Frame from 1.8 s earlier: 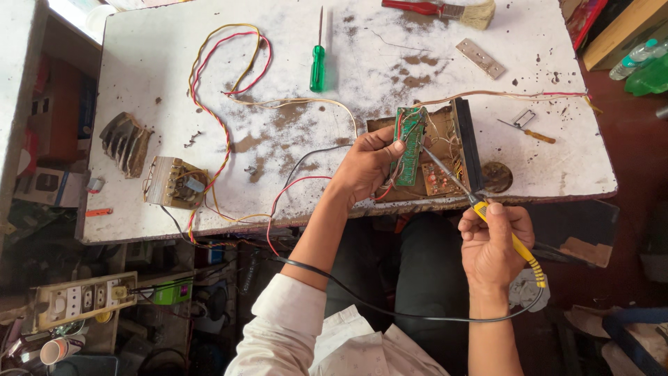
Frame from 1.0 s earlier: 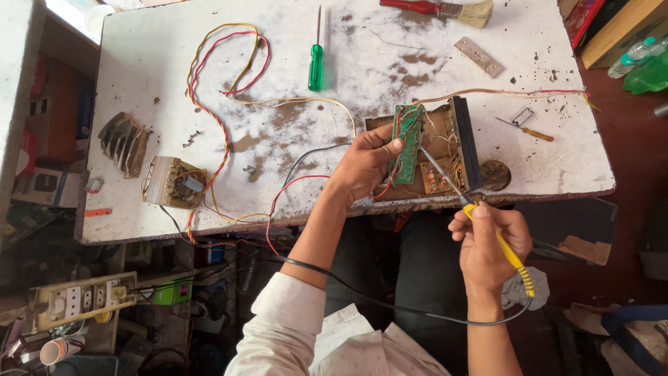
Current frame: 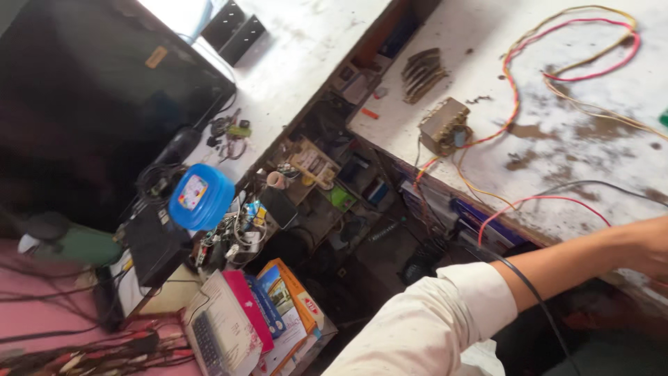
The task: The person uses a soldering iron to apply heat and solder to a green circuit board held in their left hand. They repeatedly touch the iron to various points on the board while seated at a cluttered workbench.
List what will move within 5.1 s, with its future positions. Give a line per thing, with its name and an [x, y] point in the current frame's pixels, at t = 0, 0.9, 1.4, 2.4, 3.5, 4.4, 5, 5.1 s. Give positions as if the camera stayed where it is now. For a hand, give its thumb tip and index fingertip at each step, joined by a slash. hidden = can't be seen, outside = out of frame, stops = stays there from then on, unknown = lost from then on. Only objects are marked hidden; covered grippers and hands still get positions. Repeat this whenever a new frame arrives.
yellow-handled soldering iron: [585, 252] [567, 254] [542, 240] [532, 244] [546, 235] stops
green circuit board: [471, 156] [488, 165] [472, 163] stops
right hand: [649, 286]/[630, 301] [590, 258]/[588, 260] [560, 241]/[552, 239] [543, 248]/[543, 244] [564, 235]/[558, 234] stops

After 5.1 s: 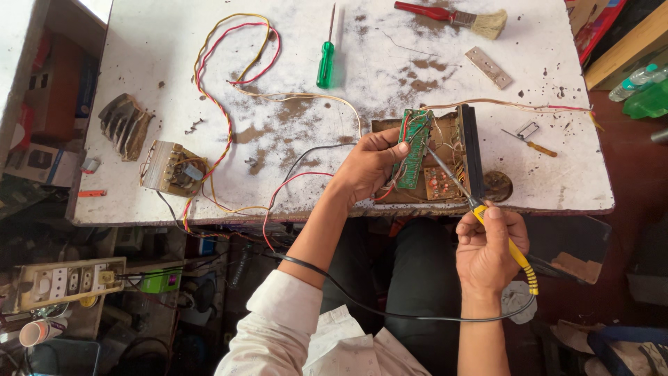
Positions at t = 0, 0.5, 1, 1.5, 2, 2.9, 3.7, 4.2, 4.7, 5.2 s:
yellow-handled soldering iron: [481, 213] [497, 225] [557, 241] [494, 218] [487, 215] [490, 222] [484, 213] [483, 212] [472, 215] [545, 236]
right hand: [495, 211]/[492, 214] [515, 227]/[510, 225] [577, 244]/[567, 241] [509, 218]/[506, 221] [501, 213]/[498, 217] [506, 225]/[503, 227] [498, 211]/[495, 215] [498, 211]/[495, 216] [483, 215]/[482, 216] [564, 234]/[550, 237]

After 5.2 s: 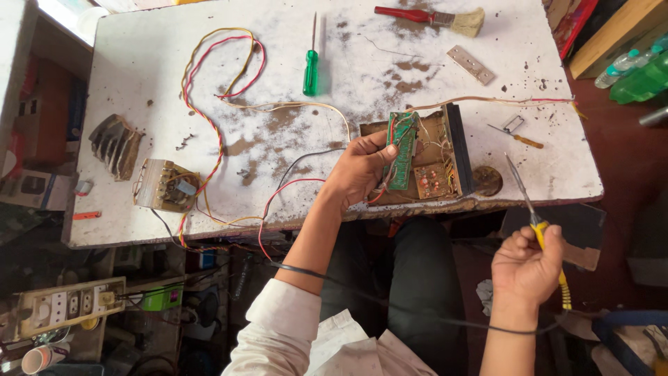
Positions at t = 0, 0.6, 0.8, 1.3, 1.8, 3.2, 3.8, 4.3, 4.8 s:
yellow-handled soldering iron: [540, 229] [475, 205] [474, 206] [474, 206] [473, 211] [562, 233] [530, 234] [481, 214] [476, 209]
right hand: [557, 225]/[544, 229] [489, 203]/[486, 208] [489, 204]/[488, 208] [488, 203]/[486, 208] [486, 208]/[484, 214] [578, 231]/[563, 232] [540, 229]/[538, 240] [496, 211]/[494, 218] [491, 204]/[489, 213]

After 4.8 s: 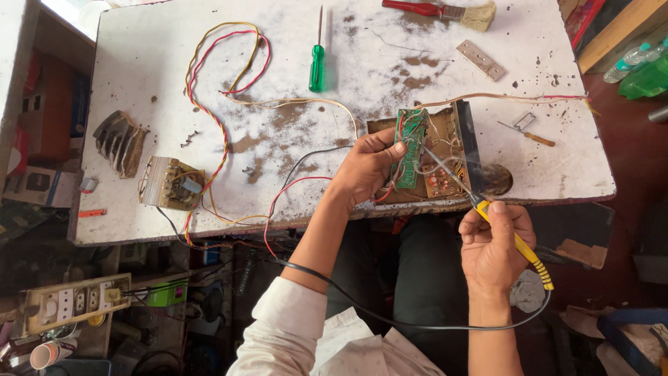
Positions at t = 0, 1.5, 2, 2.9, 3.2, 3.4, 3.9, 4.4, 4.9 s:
yellow-handled soldering iron: [483, 209] [524, 228] [480, 207] [519, 231] [540, 228] [495, 216] [478, 207] stops
right hand: [500, 205]/[497, 214] [540, 227]/[536, 230] [493, 204]/[491, 211] [541, 229]/[527, 228] [556, 227]/[548, 233] [511, 215]/[513, 221] [492, 204]/[491, 212] [489, 206]/[487, 212] [486, 209]/[486, 212]

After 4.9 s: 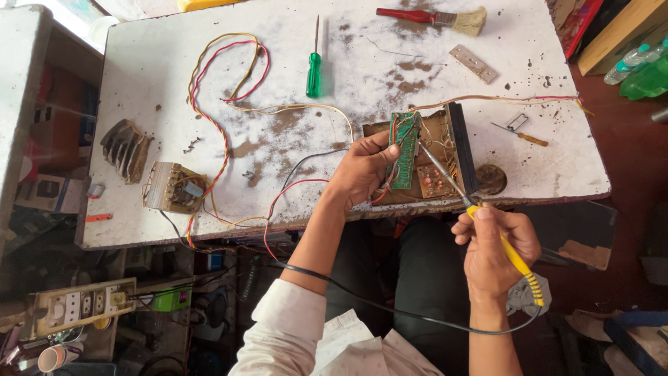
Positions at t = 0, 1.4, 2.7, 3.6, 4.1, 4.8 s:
yellow-handled soldering iron: [474, 212] [468, 215] [479, 208] [469, 214] [549, 227] [479, 208]
right hand: [486, 211]/[486, 214] [479, 217]/[482, 216] [492, 206]/[491, 214] [480, 215]/[483, 215] [562, 224]/[555, 231] [492, 205]/[492, 212]

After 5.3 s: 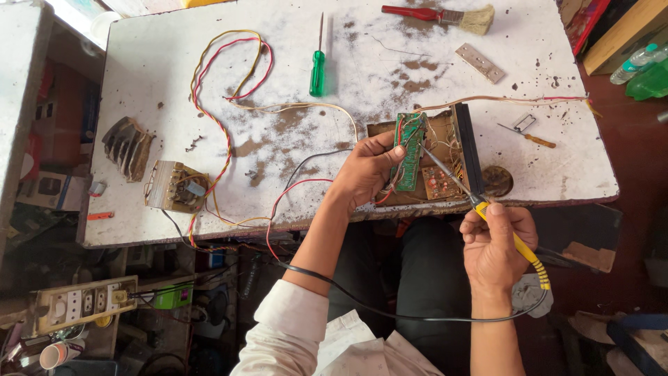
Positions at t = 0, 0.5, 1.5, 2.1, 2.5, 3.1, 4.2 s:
yellow-handled soldering iron: [482, 210] [484, 210] [473, 218] [522, 224] [482, 210] stops
right hand: [497, 207]/[497, 214] [498, 206]/[498, 214] [487, 219]/[489, 222] [538, 225]/[539, 230] [496, 208]/[496, 214] stops

